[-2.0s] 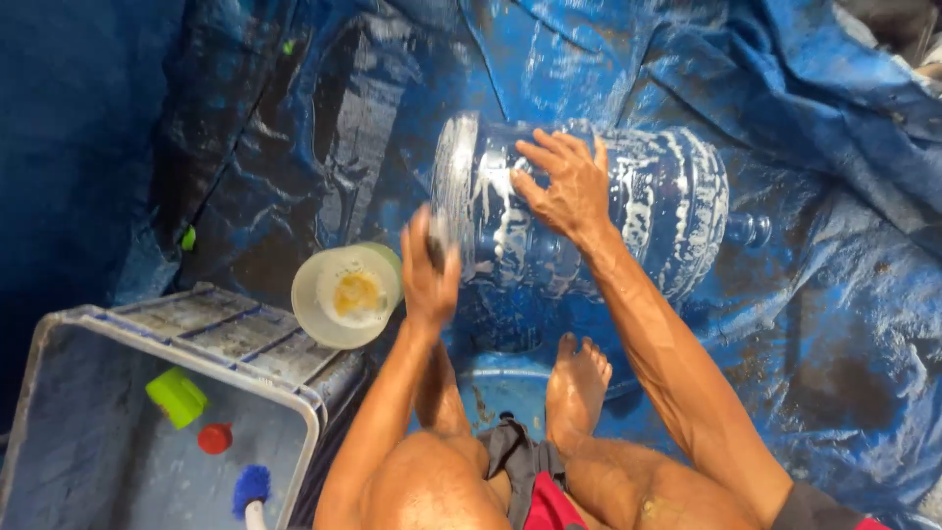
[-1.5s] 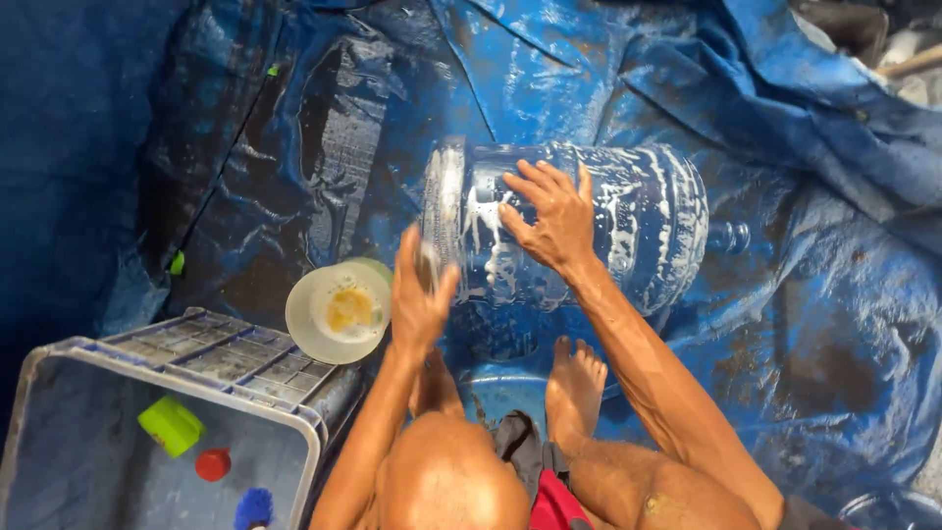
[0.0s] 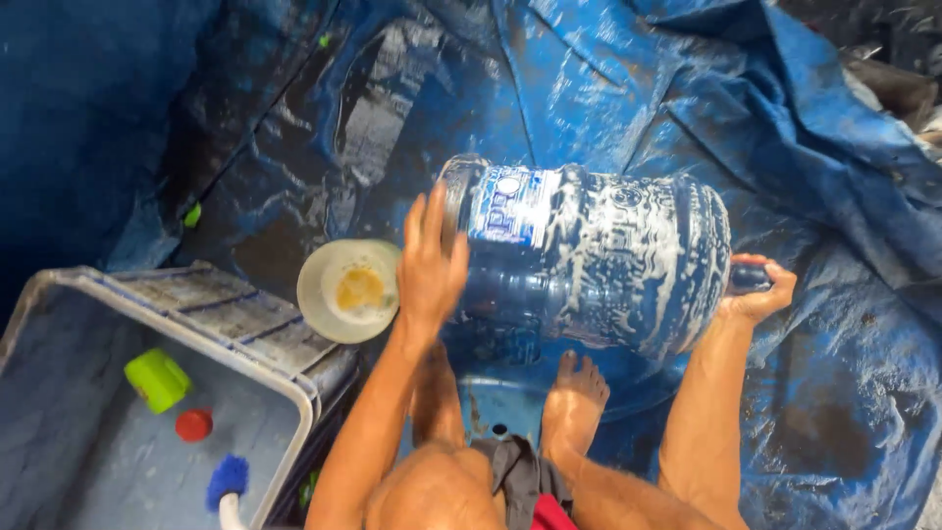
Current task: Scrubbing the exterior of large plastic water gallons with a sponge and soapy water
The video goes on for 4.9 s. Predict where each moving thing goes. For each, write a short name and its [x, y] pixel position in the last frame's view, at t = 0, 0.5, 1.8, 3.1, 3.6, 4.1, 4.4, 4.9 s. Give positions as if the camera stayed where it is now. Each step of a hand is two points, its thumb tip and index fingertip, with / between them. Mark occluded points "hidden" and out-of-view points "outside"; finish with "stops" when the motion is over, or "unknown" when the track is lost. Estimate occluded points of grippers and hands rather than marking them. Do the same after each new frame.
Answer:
large clear blue water gallon: [586, 258] [590, 242] [627, 236] [615, 246] [615, 240] [621, 227] [627, 210] [616, 234]
small hand scrub brush: [447, 228] [455, 198] [462, 200] [464, 170] [497, 192] [513, 228] [501, 215] [499, 226]
left hand: [460, 235]/[441, 183] [467, 213]/[453, 165] [485, 223]/[455, 168] [480, 188]/[459, 146] [507, 213]/[486, 166] [513, 240]/[482, 192] [505, 232]/[473, 190] [498, 233]/[475, 184]
right hand: [775, 262]/[756, 259] [776, 244]/[765, 250] [822, 269]/[799, 266] [835, 271]/[836, 257] [863, 261]/[868, 247] [880, 247]/[870, 244] [888, 238]/[870, 239] [860, 266]/[871, 253]

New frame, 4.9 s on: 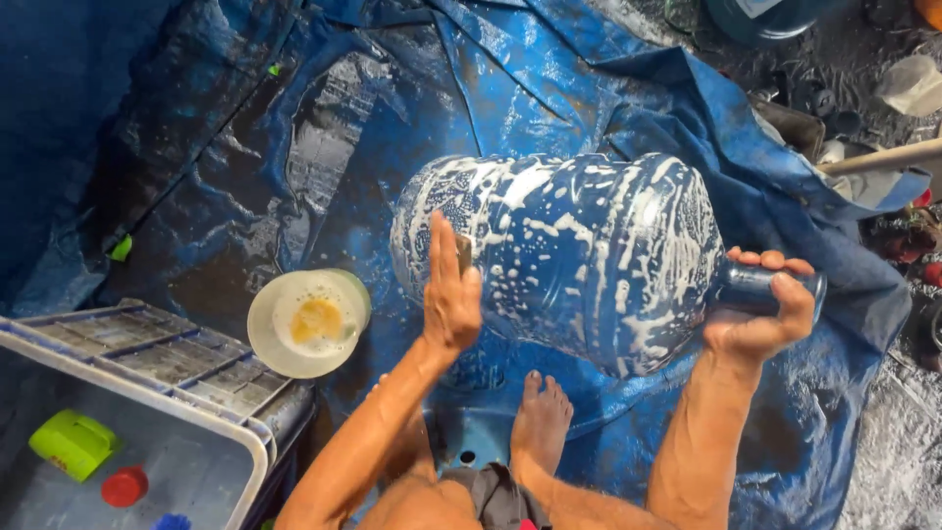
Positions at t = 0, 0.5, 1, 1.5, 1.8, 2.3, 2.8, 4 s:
large clear blue water gallon: [571, 259] [582, 268] [576, 283] [585, 291] [585, 295] [594, 263] [561, 281] [574, 251]
small hand scrub brush: [461, 255] [454, 269] [472, 247] [473, 280] [444, 248] [453, 266] [529, 177] [527, 280]
left hand: [459, 262]/[436, 214] [462, 291]/[441, 244] [484, 258]/[453, 214] [477, 289]/[472, 247] [450, 249]/[444, 216] [466, 274]/[451, 233] [535, 186]/[540, 156] [543, 314]/[519, 256]
right hand: [782, 281]/[789, 269] [796, 267]/[790, 275] [796, 311]/[805, 292] [809, 302]/[816, 287] [811, 310]/[816, 289] [818, 283]/[801, 279] [778, 295]/[787, 279] [753, 309]/[794, 280]

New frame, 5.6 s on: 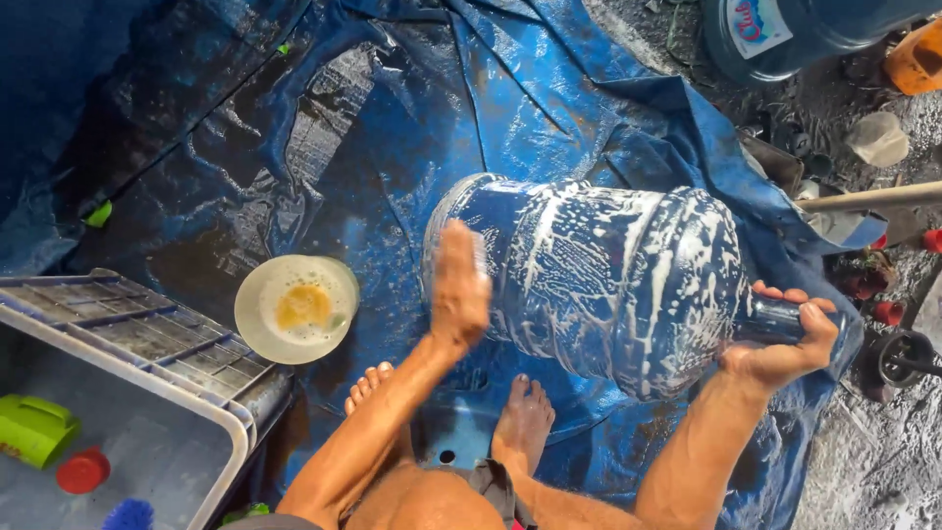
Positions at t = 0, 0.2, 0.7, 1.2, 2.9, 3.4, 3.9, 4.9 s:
large clear blue water gallon: [592, 286] [595, 297] [593, 322] [586, 313] [677, 248] [687, 237] [681, 217] [652, 235]
small hand scrub brush: [474, 256] [444, 254] [475, 232] [413, 259] [304, 271] [395, 253] [539, 224] [745, 103]
left hand: [470, 281]/[456, 237] [465, 267]/[455, 219] [484, 226]/[491, 210] [419, 254]/[418, 226] [304, 259]/[301, 213] unknown
right hand: [809, 313]/[814, 305] [803, 322]/[810, 311] [807, 353]/[807, 331] [801, 336]/[795, 307] [812, 308]/[820, 240] [783, 310]/[827, 246] [799, 277]/[820, 216] [771, 287]/[811, 222]

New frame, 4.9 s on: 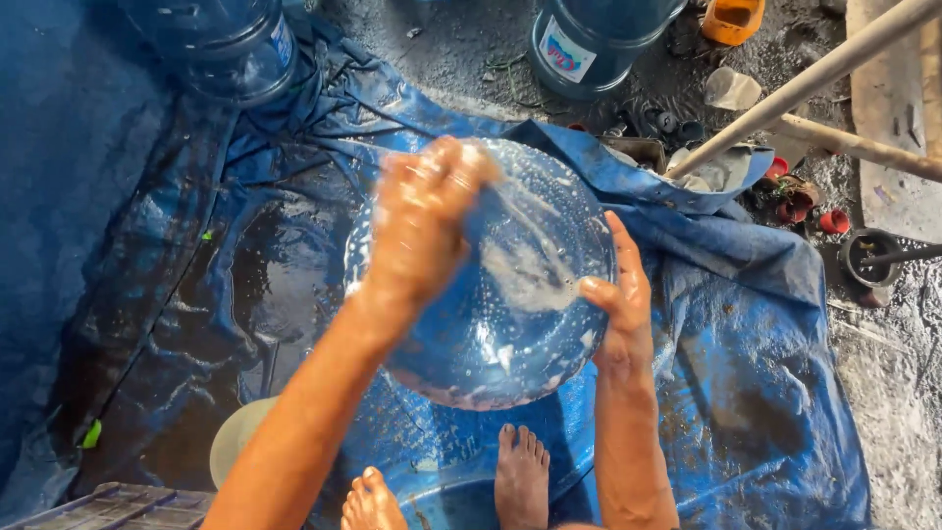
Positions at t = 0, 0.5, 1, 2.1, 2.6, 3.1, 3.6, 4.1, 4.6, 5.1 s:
large clear blue water gallon: [483, 274] [487, 281] [486, 264] [483, 284] [444, 262] [461, 268] [474, 264] [496, 264] [470, 260] [505, 243]
small hand scrub brush: [464, 165] [479, 305] [467, 353] [534, 317] [530, 251] [554, 207] [491, 144] [504, 138] [539, 151] [541, 292]
left hand: [467, 228]/[511, 189] [444, 354]/[483, 287] [420, 370]/[461, 331] [489, 304]/[527, 286] [462, 280]/[515, 211] [517, 229]/[563, 191] [477, 240]/[515, 175] [499, 198]/[537, 152] [509, 214]/[560, 179] [475, 313]/[535, 265]
right hand: [581, 278]/[603, 211] [595, 279]/[612, 216] [609, 289]/[603, 221] [587, 246]/[593, 188] [524, 307]/[583, 227] [560, 291]/[589, 202] [566, 298]/[606, 216] [587, 267]/[612, 186] [555, 292]/[606, 205] [609, 242]/[622, 182]

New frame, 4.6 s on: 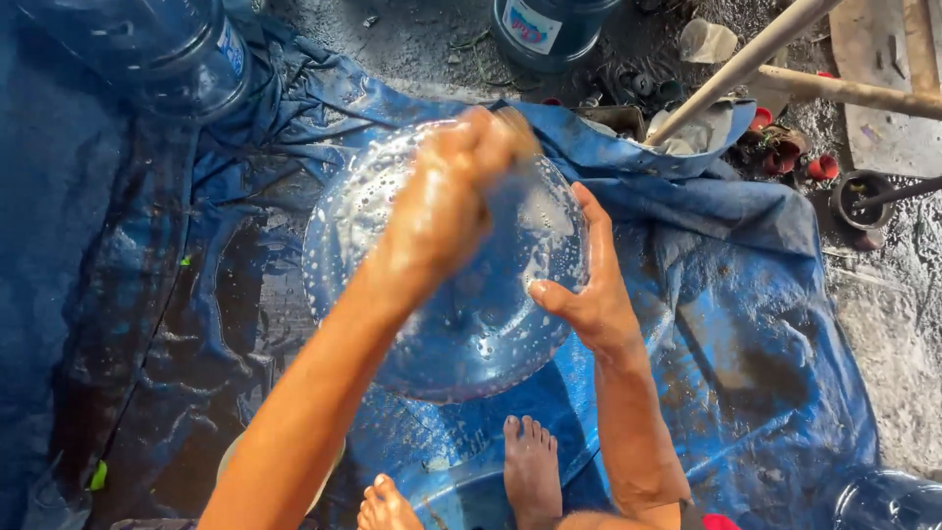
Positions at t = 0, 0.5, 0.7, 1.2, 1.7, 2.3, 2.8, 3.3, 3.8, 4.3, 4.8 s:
large clear blue water gallon: [446, 262] [482, 238] [478, 228] [468, 264] [453, 278] [507, 242] [493, 251] [386, 308] [466, 323] [435, 315] [441, 315]
small hand scrub brush: [503, 138] [520, 291] [497, 291] [411, 265] [468, 180] [427, 301] [336, 274] [236, 383] [355, 391] [388, 406] [332, 278]
left hand: [481, 208]/[529, 166] [454, 320]/[510, 264] [409, 334]/[477, 285] [401, 323]/[414, 253] [449, 256]/[464, 182] [436, 330]/[395, 251] [378, 285]/[312, 221] [292, 386]/[204, 329] [348, 382]/[352, 355] [352, 393]/[368, 383] [344, 295]/[311, 263]
right hand: [536, 286]/[581, 187] [588, 227]/[597, 159] [587, 217]/[587, 156] [569, 233]/[569, 166] [555, 262]/[560, 179] [613, 229]/[609, 161] [590, 250]/[600, 171] [521, 314]/[515, 243] [412, 387]/[444, 278] [359, 367]/[358, 297] [405, 329]/[401, 291]

